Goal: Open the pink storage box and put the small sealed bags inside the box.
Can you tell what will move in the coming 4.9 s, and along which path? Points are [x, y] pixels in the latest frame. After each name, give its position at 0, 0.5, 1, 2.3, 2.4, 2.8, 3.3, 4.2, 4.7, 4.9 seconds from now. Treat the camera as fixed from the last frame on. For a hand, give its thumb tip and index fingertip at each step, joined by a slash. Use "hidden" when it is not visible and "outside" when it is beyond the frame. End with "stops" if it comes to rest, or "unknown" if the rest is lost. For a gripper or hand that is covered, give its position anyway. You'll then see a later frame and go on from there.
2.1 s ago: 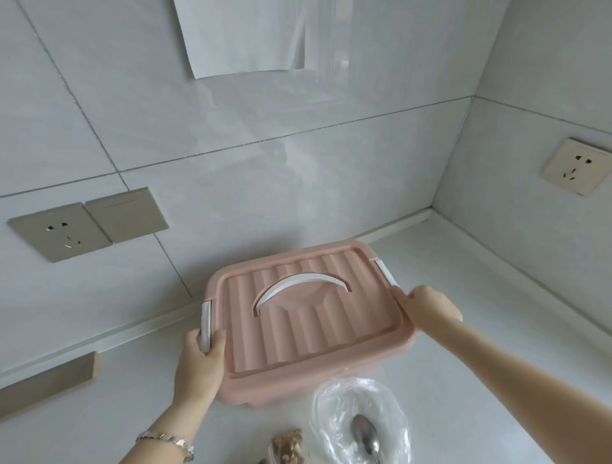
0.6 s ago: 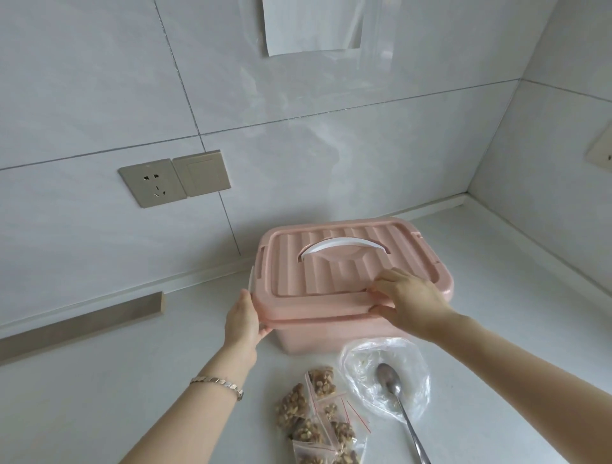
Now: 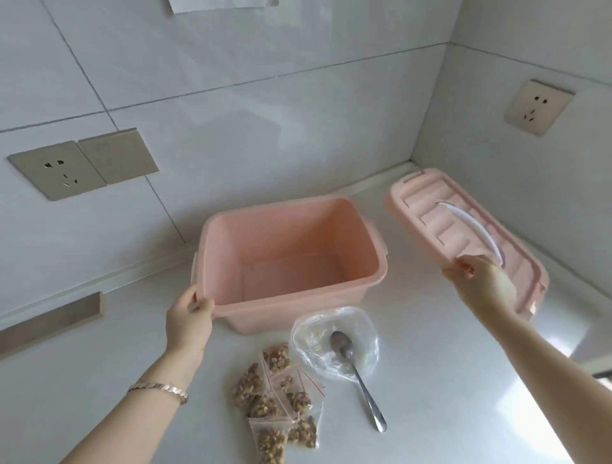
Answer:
pink lid with white handle: [466, 239] [452, 300] [457, 298] stops
small sealed bag of nuts: [250, 385] [250, 385] [251, 381] [256, 256] stops
small sealed bag of nuts: [262, 406] [262, 406] [262, 406] [293, 249] [290, 251] [277, 256] stops
small sealed bag of nuts: [276, 359] [276, 359] [276, 359] [276, 359] [276, 359] [276, 359] [276, 359] [279, 353] [236, 260] [258, 258]
small sealed bag of nuts: [271, 443] [271, 443] [271, 443] [271, 443] [271, 443] [271, 443] [271, 443] [321, 403] [314, 252] [301, 248]
left hand: [207, 303]/[215, 292] [210, 299]/[215, 289] [245, 405]/[243, 386] [262, 245]/[258, 247] [260, 253]/[257, 252] [254, 264]/[242, 258] [256, 360]/[260, 349] [268, 361]/[268, 366] [217, 239]/[222, 247] [247, 236]/[249, 238]
right hand: [451, 267]/[456, 265] [431, 329]/[433, 330] [278, 392]/[292, 396] [298, 231]/[296, 232] [295, 234]/[294, 235] [285, 244]/[285, 238] [301, 333]/[293, 331] [322, 391]/[324, 400] [320, 232]/[320, 233] [306, 230]/[304, 231]

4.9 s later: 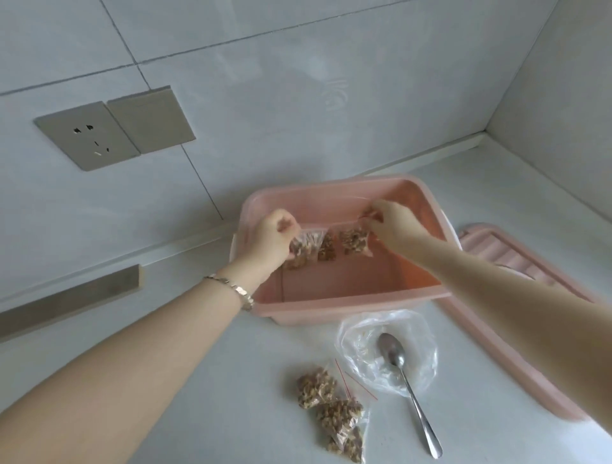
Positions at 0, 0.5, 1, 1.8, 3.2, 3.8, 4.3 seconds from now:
small sealed bag of nuts: [355, 239] [330, 253] [331, 246] stops
small sealed bag of nuts: [317, 387] [317, 387] [317, 387] [295, 397] [305, 267] [291, 275] [291, 275]
small sealed bag of nuts: [340, 414] [340, 414] [340, 414] [340, 410] [335, 271] [334, 262] [334, 262]
left hand: [293, 223]/[296, 226] [288, 244]/[293, 240] [298, 339]/[305, 323] [315, 412]/[307, 404] [297, 262]/[289, 234] [247, 282]/[233, 243] [250, 280]/[233, 244]
right hand: [363, 219]/[361, 219] [338, 241]/[340, 234] [370, 309]/[359, 302] [352, 398]/[364, 383] [342, 256]/[343, 254] [351, 383]/[342, 377] [349, 422]/[348, 424]

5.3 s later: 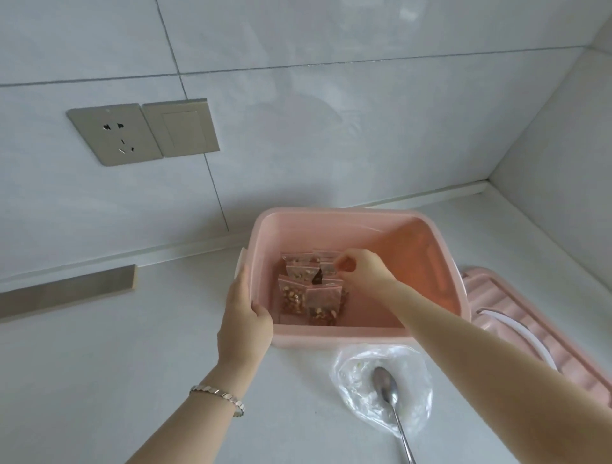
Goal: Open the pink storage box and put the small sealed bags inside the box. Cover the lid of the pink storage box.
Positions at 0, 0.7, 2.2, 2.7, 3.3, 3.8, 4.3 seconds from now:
pink storage box: [354, 279] [354, 279] [354, 279] [354, 279] [354, 279] [351, 285] [337, 257]
pink lid with white handle: [531, 340] [508, 351] [340, 260] [341, 261] [340, 261] [339, 244] [327, 217]
left hand: [248, 304]/[247, 253] [249, 302]/[248, 260] [258, 280]/[247, 259] [258, 282]/[220, 266] [254, 286]/[254, 274] [297, 313]/[275, 274] [294, 278]/[273, 252]
right hand: [339, 272]/[334, 268] [481, 400]/[494, 388] [443, 278]/[446, 259] [445, 281]/[467, 264] [456, 290]/[448, 270] [407, 299]/[412, 276] [400, 258]/[397, 236]

